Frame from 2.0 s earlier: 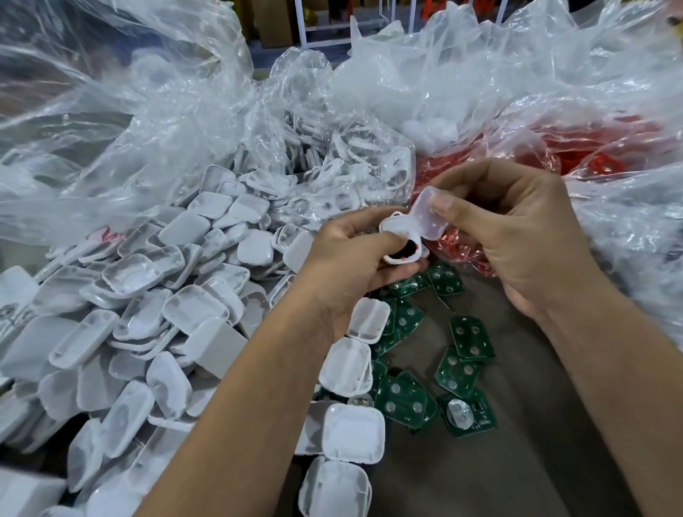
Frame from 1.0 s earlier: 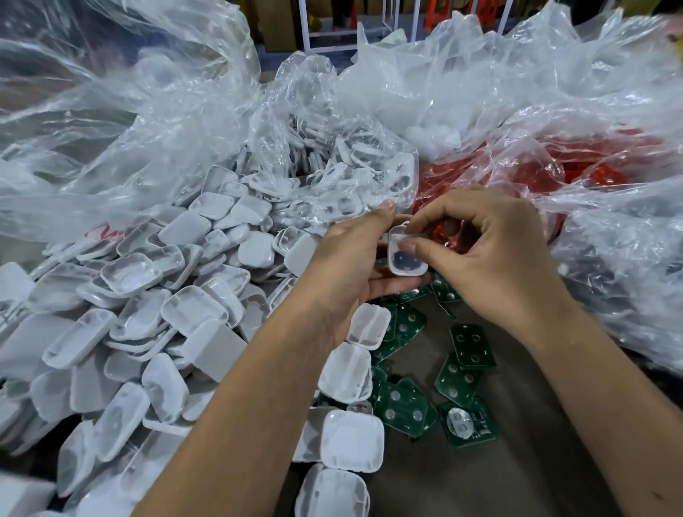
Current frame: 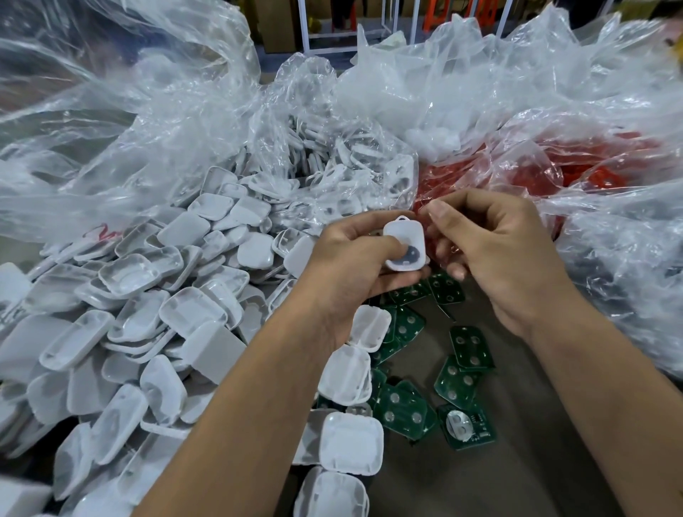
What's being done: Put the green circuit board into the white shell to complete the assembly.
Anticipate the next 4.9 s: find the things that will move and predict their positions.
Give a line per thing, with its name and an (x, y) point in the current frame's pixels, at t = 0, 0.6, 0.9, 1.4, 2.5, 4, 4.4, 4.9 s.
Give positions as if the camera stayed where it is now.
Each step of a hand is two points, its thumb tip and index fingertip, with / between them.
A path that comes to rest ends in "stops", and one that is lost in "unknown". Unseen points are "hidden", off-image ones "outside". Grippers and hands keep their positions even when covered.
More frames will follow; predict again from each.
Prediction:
white shell with keyring loop: (404, 244) (414, 249) (406, 247) (412, 252) (435, 246) (406, 289) stops
translucent silicone insert: (404, 245) (414, 251) (406, 247) (413, 255) (436, 247) (406, 289) stops
green circuit board with coin battery: (409, 292) (409, 292) (409, 292) (409, 292) (409, 292) (392, 238) (393, 226) (394, 237)
left hand: (403, 250)/(415, 225) (417, 249)/(426, 231) (404, 244)/(415, 232) (410, 244)/(420, 236) (396, 222)/(397, 241) (382, 222)/(391, 228) (400, 224)/(404, 230) (395, 242)/(395, 238)
right hand: (431, 206)/(426, 219) (417, 231)/(420, 238) (432, 213)/(416, 235) (420, 228)/(417, 236) (438, 223)/(445, 231) (413, 238)/(399, 216) (413, 236)/(411, 230) (413, 245)/(411, 245)

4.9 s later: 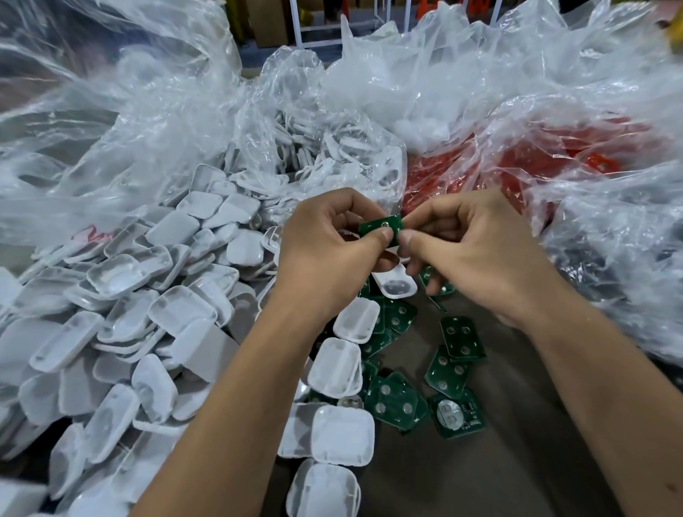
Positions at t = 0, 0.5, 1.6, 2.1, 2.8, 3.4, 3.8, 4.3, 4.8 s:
white shell with keyring loop: (395, 281) (395, 281) (395, 281) (395, 281) (413, 291) (416, 288) (414, 246) (422, 246) (397, 234)
translucent silicone insert: (395, 281) (395, 281) (395, 281) (395, 281) (414, 291) (417, 288) (416, 245) (425, 246) (398, 233)
green circuit board with coin battery: (381, 229) (381, 230) (392, 224) (409, 229) (432, 200) (427, 217) (448, 175) (449, 170) (439, 184)
left hand: (385, 235)/(384, 230) (388, 236)/(381, 235) (392, 228)/(387, 230) (399, 221)/(397, 213) (392, 295)/(406, 263) (436, 312)/(409, 272) (444, 262)/(400, 252) (444, 269)/(416, 245) (428, 251)/(385, 235)
right hand: (402, 237)/(400, 238) (401, 229)/(404, 243) (422, 201)/(433, 235) (415, 212)/(411, 214) (443, 195)/(456, 194) (422, 235)/(421, 205) (436, 187)/(440, 194) (439, 176)/(442, 195) (437, 190)/(448, 177)

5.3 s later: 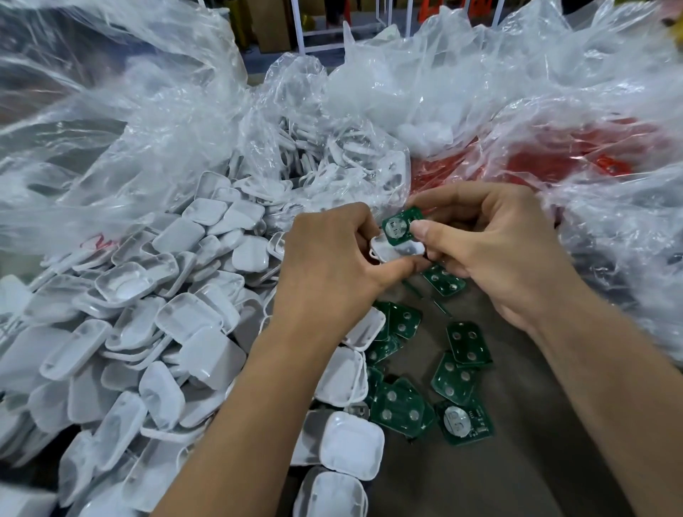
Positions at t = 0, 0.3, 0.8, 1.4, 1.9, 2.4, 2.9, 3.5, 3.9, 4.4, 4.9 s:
white shell with keyring loop: (396, 248) (393, 245) (391, 241) (391, 243) (394, 241) (410, 230) (403, 227) (405, 220) (392, 247) (400, 242) (402, 244)
green circuit board with coin battery: (401, 226) (401, 233) (397, 235) (397, 240) (399, 239) (410, 230) (403, 227) (406, 219) (394, 248) (402, 243) (402, 245)
left hand: (431, 256)/(379, 250) (435, 252)/(375, 247) (430, 249)/(372, 247) (431, 250)/(379, 249) (424, 249)/(378, 246) (433, 246)/(398, 229) (392, 227)/(383, 222) (404, 222)/(392, 223) (388, 239)/(380, 233) (403, 245)/(392, 233) (400, 252)/(399, 236)
right hand: (412, 226)/(413, 206) (415, 226)/(413, 212) (411, 231)/(409, 212) (402, 228)/(403, 217) (400, 225)/(408, 218) (414, 231)/(423, 232) (421, 228)/(416, 223) (422, 221)/(422, 219) (406, 244)/(412, 262) (410, 230)/(414, 236) (410, 232)/(417, 242)

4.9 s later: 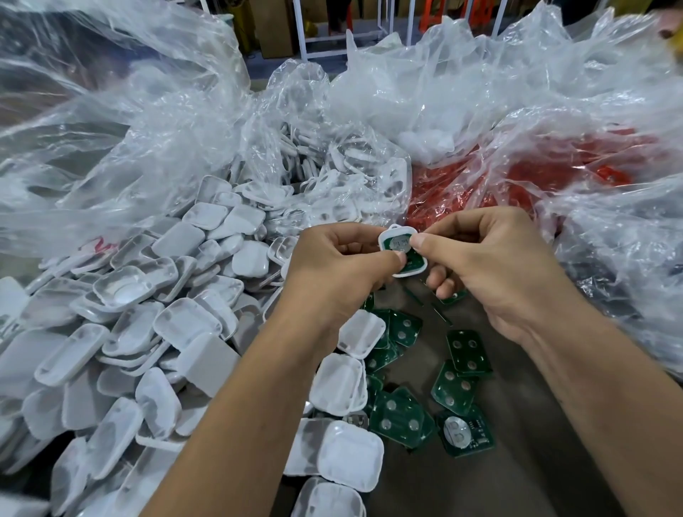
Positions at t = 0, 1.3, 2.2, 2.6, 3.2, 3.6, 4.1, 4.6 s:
white shell with keyring loop: (402, 252) (418, 229) (413, 237) (409, 234) (405, 219) (289, 180) (290, 177) (249, 170)
green circuit board with coin battery: (402, 252) (419, 230) (413, 237) (409, 233) (405, 219) (289, 180) (290, 177) (248, 169)
left hand: (400, 259)/(400, 243) (402, 213)/(427, 223) (395, 219)/(417, 225) (392, 213)/(416, 224) (383, 203)/(414, 214) (268, 171)/(308, 165) (271, 172)/(312, 164) (232, 163)/(267, 155)
right hand: (411, 239)/(418, 249) (419, 215)/(433, 208) (412, 228)/(413, 219) (411, 220)/(412, 215) (431, 194)/(420, 192) (346, 144)/(341, 142) (334, 190)/(320, 186) (333, 247)/(330, 243)

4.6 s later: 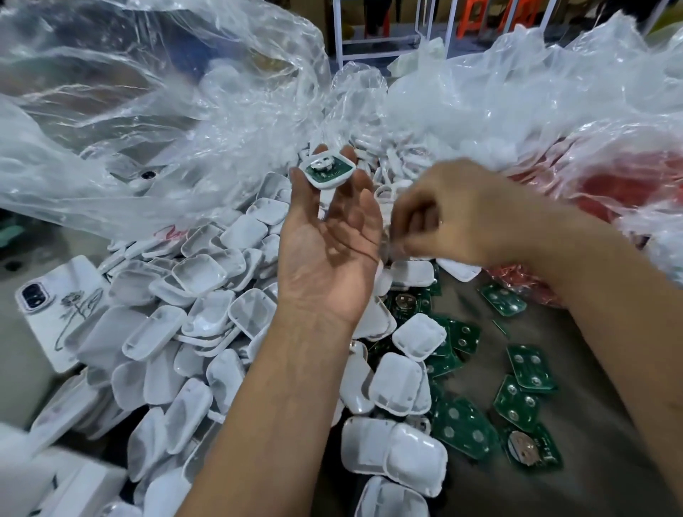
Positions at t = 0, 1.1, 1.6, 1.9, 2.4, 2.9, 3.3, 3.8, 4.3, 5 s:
white shell with keyring loop: (328, 169) (364, 189) (385, 187) (417, 189) (463, 208) (470, 206) (451, 212) (464, 222) (450, 221) (455, 237)
green circuit board with coin battery: (328, 168) (364, 189) (385, 186) (417, 187) (465, 207) (471, 205) (451, 213) (464, 223) (450, 224) (455, 240)
white back cover: (412, 274) (438, 285) (448, 252) (498, 203) (509, 186) (508, 184) hidden hidden hidden (542, 231)
left hand: (309, 162)/(350, 156) (349, 180)/(385, 175) (370, 181)/(400, 175) (402, 189)/(416, 173) (448, 213)/(450, 187) (459, 218)/(456, 182) (433, 206)/(451, 184) (448, 210)/(468, 188) (435, 208)/(466, 188) (440, 214)/(472, 205)
right hand: (394, 250)/(393, 246) (452, 288)/(451, 270) (460, 245)/(439, 224) (493, 221)/(493, 183) (503, 198)/(512, 157) (499, 199)/(511, 158) (524, 179)/(492, 170) (500, 199)/(466, 194) (530, 186)/(499, 197) (467, 239)/(470, 216)

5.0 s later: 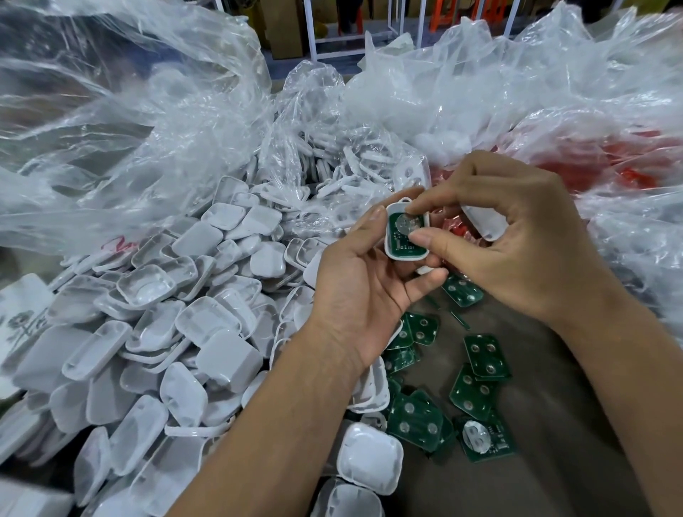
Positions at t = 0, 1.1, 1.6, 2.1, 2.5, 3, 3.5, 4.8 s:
white shell with keyring loop: (407, 231) (404, 250) (405, 254) (406, 255) (404, 253) (404, 256) (397, 250) (393, 248)
green circuit board with coin battery: (407, 235) (404, 252) (405, 254) (406, 257) (404, 255) (404, 258) (397, 252) (393, 250)
white back cover: (486, 221) hidden hidden hidden hidden hidden hidden (457, 190)
left hand: (390, 210)/(421, 199) (384, 232)/(413, 215) (397, 240)/(419, 218) (390, 241)/(420, 221) (393, 240)/(419, 219) (394, 241)/(420, 220) (385, 239)/(408, 220) (375, 219)/(407, 218)
right hand: (415, 233)/(416, 210) (406, 257)/(405, 229) (407, 269)/(405, 236) (409, 261)/(408, 237) (405, 258)/(406, 237) (403, 259)/(403, 237) (457, 177)/(452, 188) (452, 197)/(450, 163)

